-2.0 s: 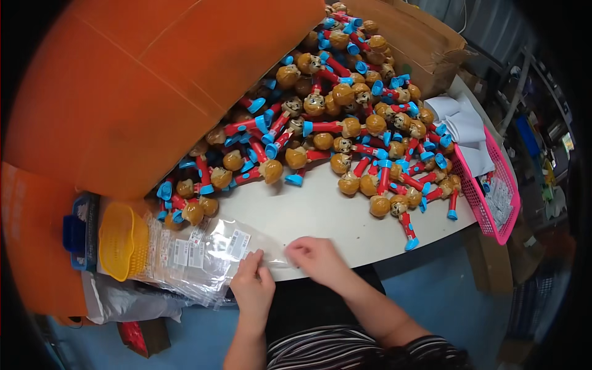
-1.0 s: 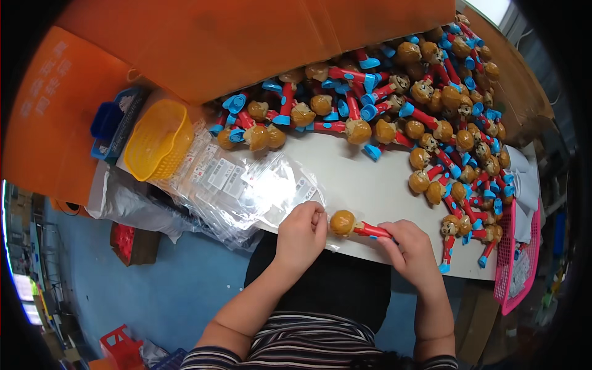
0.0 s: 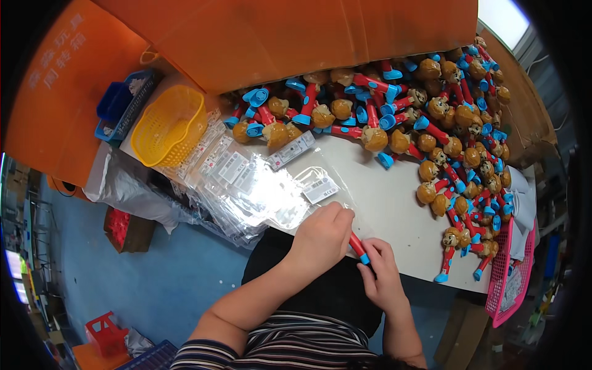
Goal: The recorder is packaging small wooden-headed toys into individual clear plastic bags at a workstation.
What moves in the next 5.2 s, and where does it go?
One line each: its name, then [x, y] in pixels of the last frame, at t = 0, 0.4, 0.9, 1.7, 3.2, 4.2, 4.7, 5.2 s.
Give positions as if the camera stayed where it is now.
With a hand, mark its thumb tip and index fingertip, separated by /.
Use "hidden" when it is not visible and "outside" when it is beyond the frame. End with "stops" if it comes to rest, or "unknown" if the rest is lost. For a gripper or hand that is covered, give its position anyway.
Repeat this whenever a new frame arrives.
red and blue toy with brown head: [354, 240] [346, 214] [336, 201] [340, 194] [341, 188] [350, 192] [340, 198] [341, 201]
clear plastic bag with labels: [316, 185] [330, 189] [332, 190] [341, 190] [341, 186] [349, 189] [341, 195] [340, 197]
left hand: [349, 225]/[351, 216] [356, 239]/[359, 229] [356, 246]/[360, 235] [358, 253]/[359, 243] [352, 255]/[350, 253] [317, 234]/[345, 222] [316, 243]/[323, 236] [316, 252]/[322, 242]
right hand: [361, 261]/[366, 239] [357, 248]/[368, 236] [358, 236]/[372, 213] [366, 236]/[364, 236] [366, 233]/[369, 232] [373, 240]/[371, 230] [371, 247]/[370, 236] [369, 254]/[361, 244]

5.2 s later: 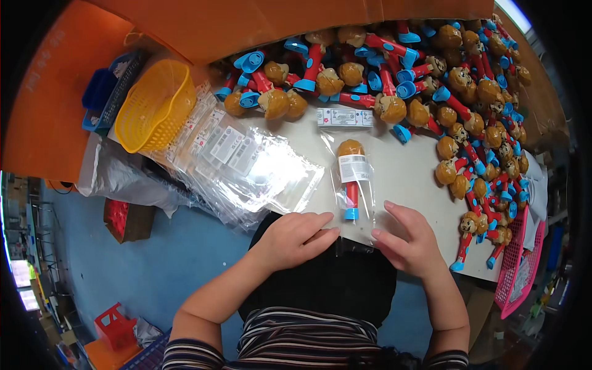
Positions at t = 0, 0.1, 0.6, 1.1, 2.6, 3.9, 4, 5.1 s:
red and blue toy with brown head: [352, 180] [356, 179] [354, 179] [345, 190] [345, 196] [341, 192] stops
clear plastic bag with labels: [352, 176] [355, 175] [354, 175] [344, 183] [344, 188] [340, 183] stops
left hand: [324, 238]/[331, 228] [327, 242]/[332, 229] [327, 240]/[338, 229] [325, 249]/[330, 241] [318, 244]/[322, 243] [314, 242]/[311, 228] [315, 243]/[312, 228] [330, 252]/[334, 244]
right hand: [383, 240]/[376, 230] [381, 238]/[373, 233] [382, 236]/[381, 230] [373, 242]/[376, 237] [374, 227]/[371, 223] [370, 233]/[382, 230] [372, 232]/[384, 230] [372, 266]/[364, 242]

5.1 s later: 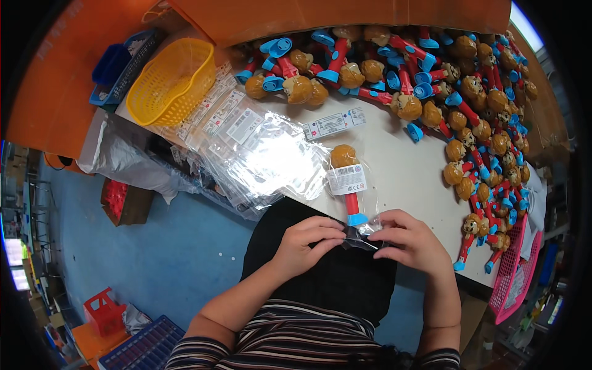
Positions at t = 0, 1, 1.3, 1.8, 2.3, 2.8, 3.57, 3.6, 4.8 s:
red and blue toy with brown head: [350, 186] [351, 188] [349, 185] [348, 185] [327, 183] [329, 171] [346, 179] [346, 179] [167, 169]
clear plastic bag with labels: [347, 178] [352, 180] [350, 177] [348, 178] [326, 170] [331, 160] [349, 170] [349, 170] [165, 164]
left hand: [337, 243]/[342, 235] [324, 234]/[329, 231] [326, 230]/[330, 231] [325, 229]/[327, 231] [317, 225]/[313, 217] [315, 209]/[308, 204] [263, 236]/[264, 229] [270, 230]/[275, 223] [161, 184]/[159, 180]
right hand: [378, 259]/[373, 234] [380, 227]/[383, 230] [386, 224]/[387, 217] [367, 232]/[370, 231] [363, 221]/[364, 215] [363, 212]/[360, 214] [375, 272]/[387, 267] [378, 275]/[389, 270] [394, 206]/[384, 201]

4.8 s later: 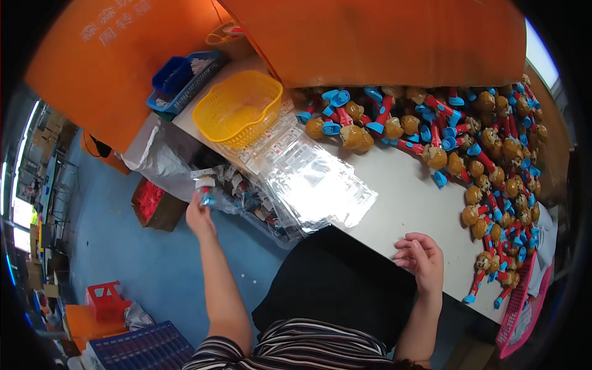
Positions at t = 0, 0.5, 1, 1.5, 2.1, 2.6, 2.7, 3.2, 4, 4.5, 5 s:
red and blue toy with brown head: [480, 211] [480, 211] [480, 211] [480, 211] [480, 211] [480, 211] [469, 213] [479, 202] [403, 240] [402, 240] [396, 246]
clear plastic bag with labels: hidden [321, 185] [338, 186] [345, 185] [345, 191] [344, 193] [348, 197] [341, 193] [351, 191] [379, 188] [378, 196]
left hand: [200, 201]/[198, 197] [307, 206]/[300, 188] [357, 212]/[356, 202] [357, 210]/[356, 202] [376, 228]/[373, 208] [367, 221]/[370, 214] [370, 223]/[372, 218] [368, 227]/[369, 223] [383, 231]/[384, 227] [395, 240]/[400, 234] [389, 242]/[393, 236]
right hand: [415, 242]/[406, 237] [406, 244]/[401, 238] [389, 212]/[386, 204] [389, 204]/[400, 194] [379, 206]/[376, 216] [428, 211]/[425, 216] [469, 214]/[469, 208] [473, 211]/[477, 196] [400, 252]/[409, 239] [399, 247]/[405, 242] [400, 270]/[409, 259]

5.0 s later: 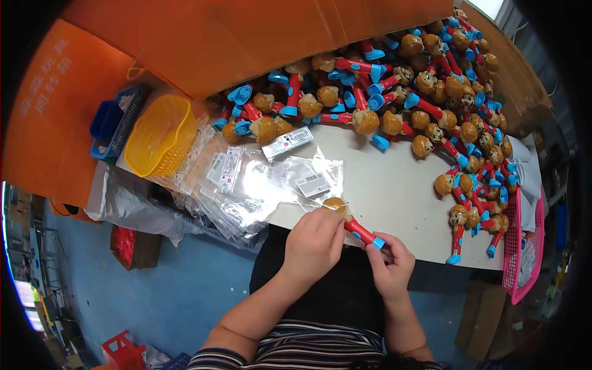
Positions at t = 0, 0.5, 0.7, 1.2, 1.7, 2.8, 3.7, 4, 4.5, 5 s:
red and blue toy with brown head: [352, 225] [323, 222] [323, 215] [324, 208] [299, 206] [305, 185] stops
clear plastic bag with labels: [310, 180] [298, 188] [307, 189] [308, 190] [287, 198] [303, 182] stops
left hand: [339, 224]/[340, 217] [329, 229]/[329, 224] [337, 235]/[337, 231] [335, 238]/[335, 233] [333, 235]/[332, 230] [325, 239]/[326, 231] [338, 251]/[337, 241] [338, 248]/[333, 241] stops
right hand: [362, 250]/[370, 236] [341, 251]/[348, 233] [339, 248]/[348, 236] [342, 244]/[354, 236] [341, 232]/[350, 222] [322, 220]/[329, 201] [347, 234]/[343, 240] [345, 235]/[342, 244] [347, 235]/[346, 243] [349, 230]/[346, 238]

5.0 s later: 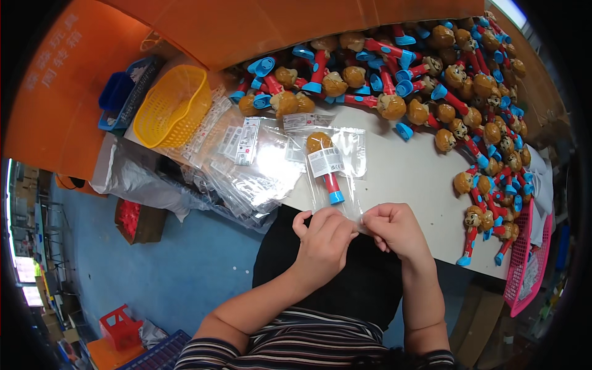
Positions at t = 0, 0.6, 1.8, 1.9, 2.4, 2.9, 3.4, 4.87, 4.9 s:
red and blue toy with brown head: [327, 168] [328, 170] [324, 170] [324, 169] [328, 172] [329, 176] [333, 178] [342, 189] [342, 189]
clear plastic bag with labels: [325, 166] [326, 167] [326, 168] [325, 168] [329, 169] [330, 175] [334, 178] [343, 185] [344, 185]
left hand: [351, 234]/[352, 230] [359, 232]/[359, 227] [289, 211]/[313, 195] [308, 228]/[336, 215] [319, 234]/[334, 218] [322, 244]/[328, 232] [318, 241]/[324, 234] [321, 223]/[317, 212] [321, 223]/[316, 213]
right hand: [366, 218]/[362, 226] [367, 220]/[364, 230] [367, 224]/[365, 232] [370, 225]/[369, 230] [367, 238]/[361, 218] [370, 238]/[371, 227] [368, 232]/[360, 222] [369, 223]/[369, 217] [369, 223]/[369, 218]

